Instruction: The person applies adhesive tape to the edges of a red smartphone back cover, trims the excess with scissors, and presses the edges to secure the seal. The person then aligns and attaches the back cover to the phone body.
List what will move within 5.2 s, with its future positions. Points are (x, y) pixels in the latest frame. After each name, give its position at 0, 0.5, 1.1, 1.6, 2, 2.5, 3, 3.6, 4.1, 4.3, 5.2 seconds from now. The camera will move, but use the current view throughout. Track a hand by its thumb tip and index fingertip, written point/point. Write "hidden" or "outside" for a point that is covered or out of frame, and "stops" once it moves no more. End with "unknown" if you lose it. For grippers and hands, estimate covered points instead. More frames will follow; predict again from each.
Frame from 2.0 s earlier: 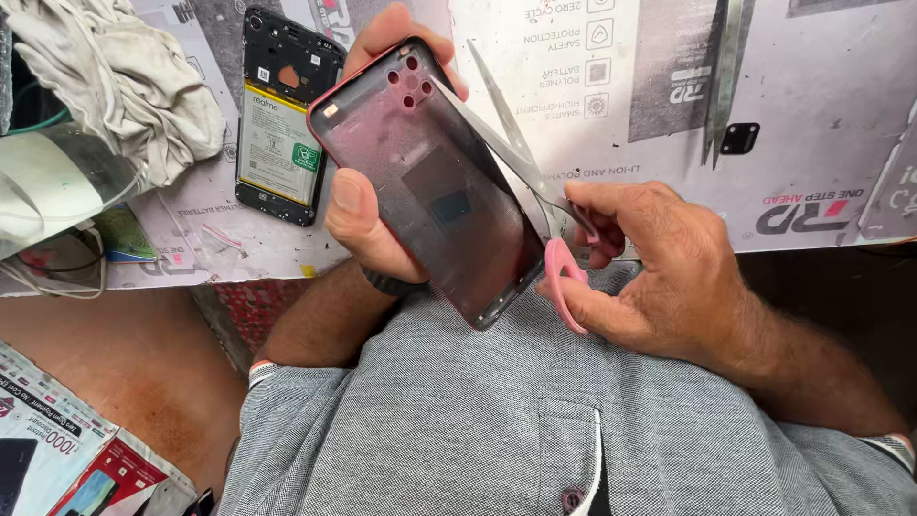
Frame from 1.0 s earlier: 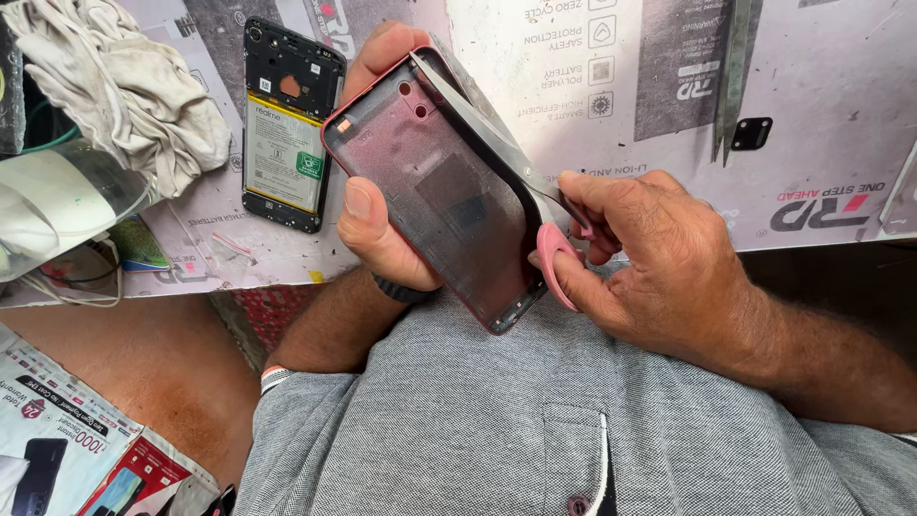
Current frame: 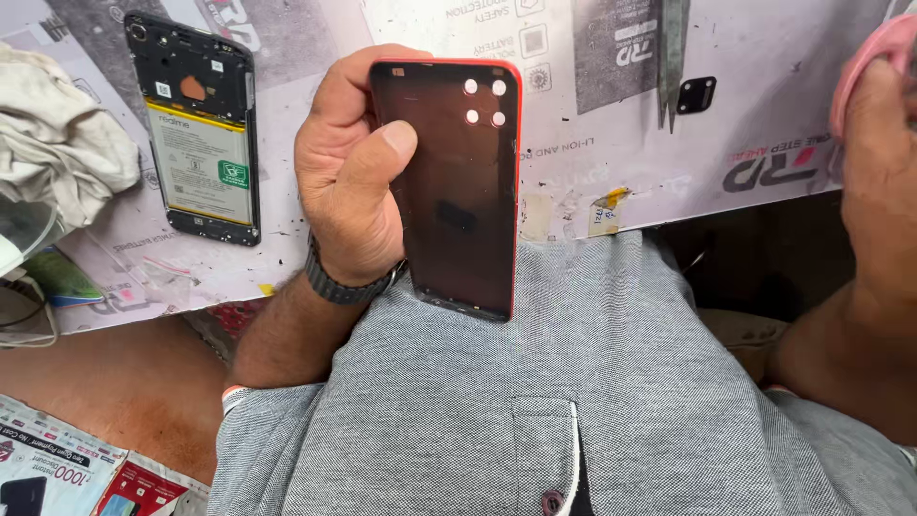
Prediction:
red smartphone back cover: (456, 186) (428, 180) (438, 171) (440, 183) (436, 165) (436, 173) (452, 159) (440, 186) (428, 183) (378, 173) (386, 160)
left hand: (394, 135)/(412, 77) (361, 123)/(374, 66) (374, 138)/(357, 86) (381, 120)/(384, 72) (373, 118)/(361, 68) (384, 153)/(336, 92) (414, 161)/(368, 78) (407, 223)/(411, 76) (356, 183)/(372, 78) (262, 146)/(312, 69) (324, 152)/(330, 39)
right hand: (859, 103)/(863, 96) (582, 164)/(584, 129) (477, 160)/(507, 146) (524, 110)/(500, 139) (505, 96)/(496, 115) (509, 109)/(506, 116) (505, 94)/(522, 101) (478, 112)/(493, 110) (474, 112)/(465, 107) (489, 177)/(480, 171) (474, 173)/(499, 195)

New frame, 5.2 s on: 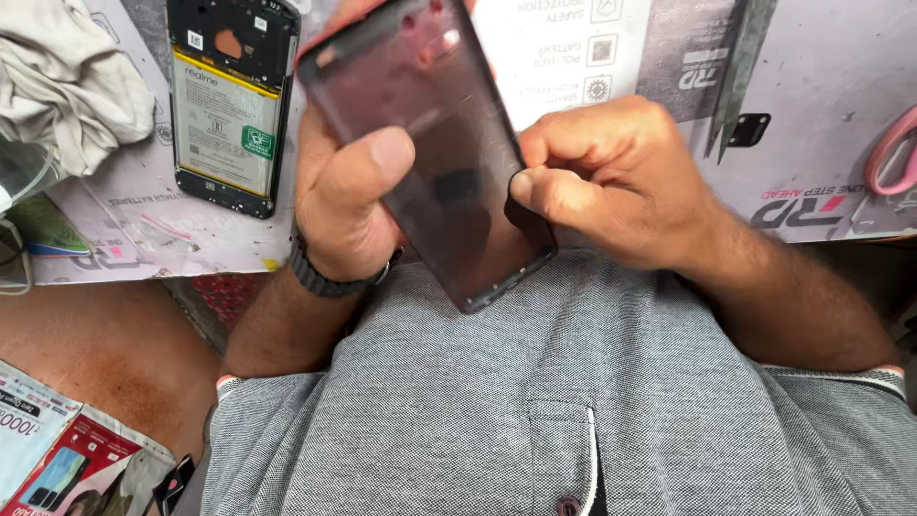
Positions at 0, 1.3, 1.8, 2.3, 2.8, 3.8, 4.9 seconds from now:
red smartphone back cover: (437, 155) (416, 154) (417, 138) (488, 142) (512, 211) stops
roll of adhesive tape: hidden hidden hidden hidden hidden (628, 206) (646, 151)
left hand: (387, 143)/(402, 20) (374, 83)/(394, 52) (380, 97)/(384, 16) (470, 115)/(453, 64) (420, 125)/(391, 113) (547, 218)/(541, 206) (545, 115)/(576, 111)
right hand: (524, 180)/(545, 205) (438, 250)/(464, 190) (450, 230)/(473, 179) (738, 16)/outside outside (621, 229)/(667, 195) (635, 199)/(697, 139)

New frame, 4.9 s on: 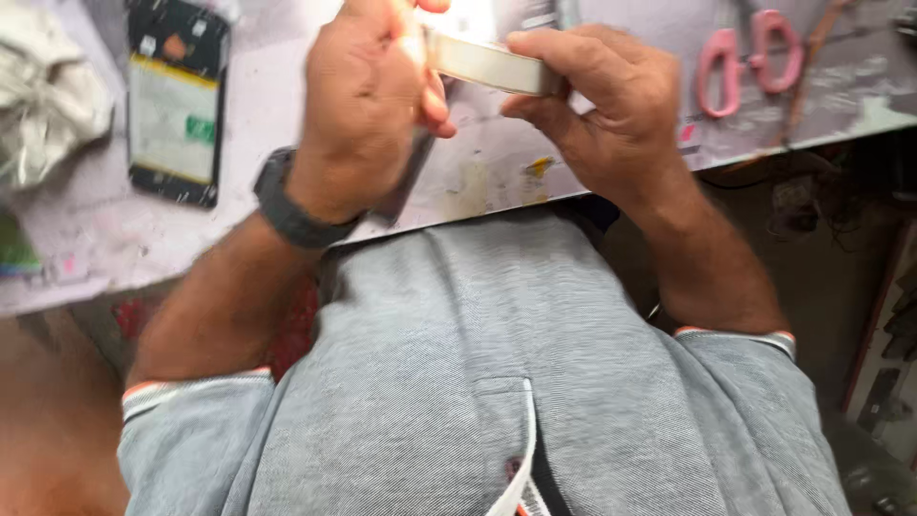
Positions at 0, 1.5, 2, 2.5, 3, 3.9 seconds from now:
pink-handled scissors: (748, 46) (598, 140) (448, 70) (515, 83) outside (718, 23)
roll of adhesive tape: (490, 63) hidden hidden outside hidden hidden
left hand: (406, 43)/(430, 39) outside outside outside unknown
right hand: (497, 111)/(518, 39) (571, 165)/(574, 86) (480, 127)/(451, 103) (501, 115)/(476, 59) (707, 56)/(710, 32) (422, 77)/(441, 68)

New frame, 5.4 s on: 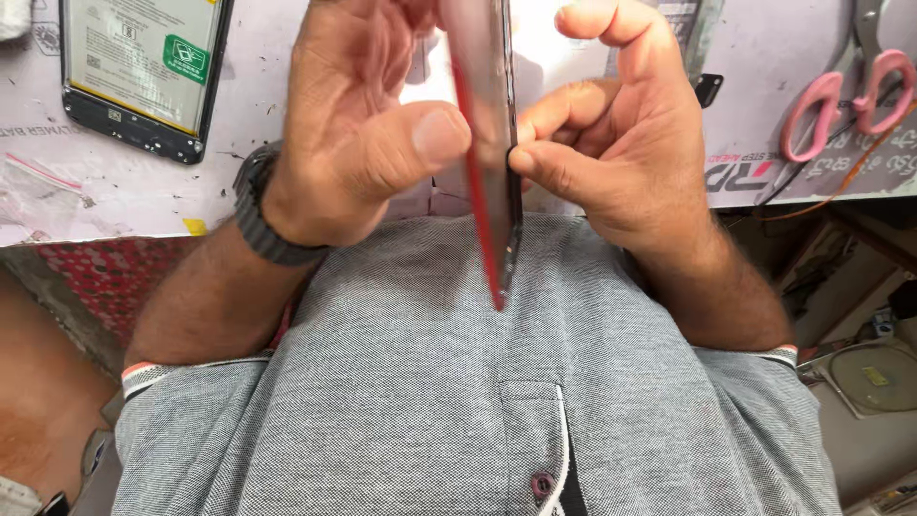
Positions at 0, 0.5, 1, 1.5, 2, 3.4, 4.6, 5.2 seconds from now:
red smartphone back cover: (487, 129) (461, 124) (457, 71) (465, 77) (477, 86) (468, 91) (424, 106) outside
left hand: (465, 99)/(449, 10) (440, 78)/outside (473, 135)/(470, 16) (488, 147)/(485, 21) (494, 156)/(492, 22) (470, 156)/outside (342, 118)/outside (492, 88)/(492, 63)
right hand: (523, 151)/(580, 28) (531, 121)/(560, 54) (520, 101)/(515, 109) (514, 124)/(519, 127) (508, 119)/(519, 113) (494, 107)/outside (519, 157)/(507, 133) (508, 126)/(537, 102)

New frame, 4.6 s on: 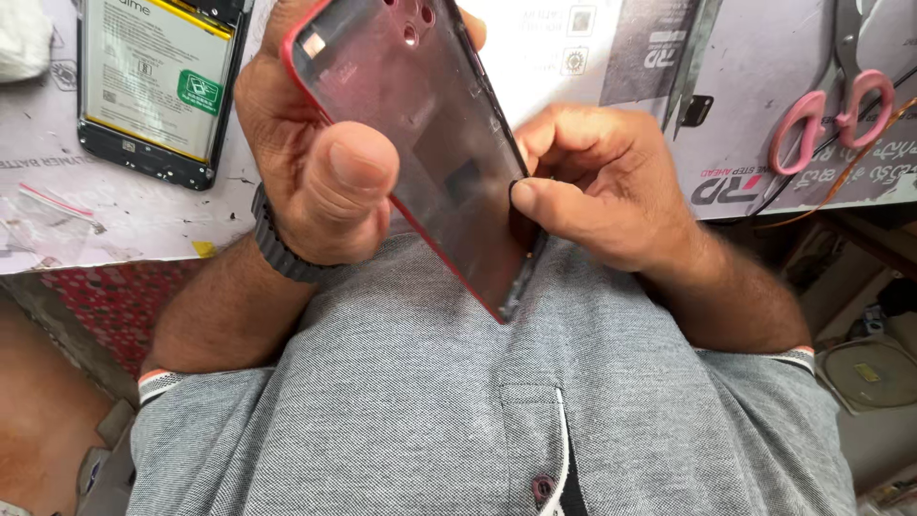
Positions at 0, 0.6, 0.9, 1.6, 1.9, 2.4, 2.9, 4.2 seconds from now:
red smartphone back cover: (430, 143) (485, 37) (466, 40) (505, 58) (479, 105) (462, 50) (472, 48) (526, 40)
pink-handled scissors: (838, 89) (838, 89) (838, 89) (672, 153) (594, 183) (582, 164) (591, 161) (884, 135)
left hand: (359, 171)/(391, 21) (495, 127)/(496, 107) (460, 121)/(450, 104) (516, 75)/(450, 92) (504, 44)/(419, 95) (514, 63)/(419, 112) (523, 61)/(427, 112) (517, 124)/(532, 86)
right hand: (521, 187)/(509, 164) (510, 159)/(537, 139) (654, 163)/(695, 153) unknown

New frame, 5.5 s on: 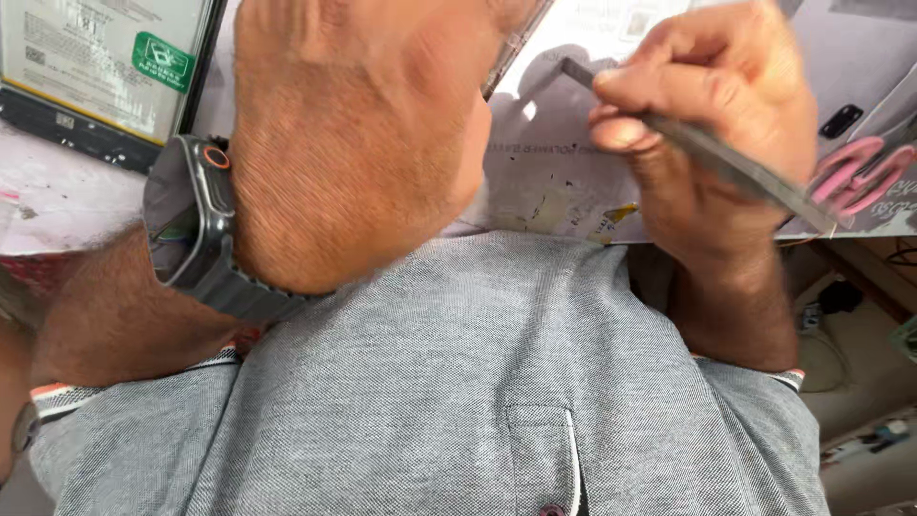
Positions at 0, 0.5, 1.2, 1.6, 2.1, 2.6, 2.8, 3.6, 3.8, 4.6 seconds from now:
red smartphone back cover: (516, 46) (511, 37) (504, 25) hidden hidden hidden hidden hidden hidden hidden
metal tweezers: (702, 146) (688, 103) (712, 122) (699, 148) (628, 167) (640, 154) (631, 162) (639, 153) (632, 152) (653, 134)
left hand: (435, 70)/(484, 15) (428, 64)/outside (414, 45)/outside (415, 81)/outside (443, 103)/outside (444, 91)/outside (442, 86)/outside (450, 64)/outside (445, 62)/outside (443, 53)/outside
right hand: (586, 131)/(615, 84) (561, 111)/(611, 72) (621, 115)/(666, 86) (580, 140)/(621, 102) (518, 128)/(553, 104) (520, 119)/(558, 103) (526, 119)/(563, 102) (530, 113)/(567, 100) (522, 97)/(551, 83) (548, 98)/(587, 88)

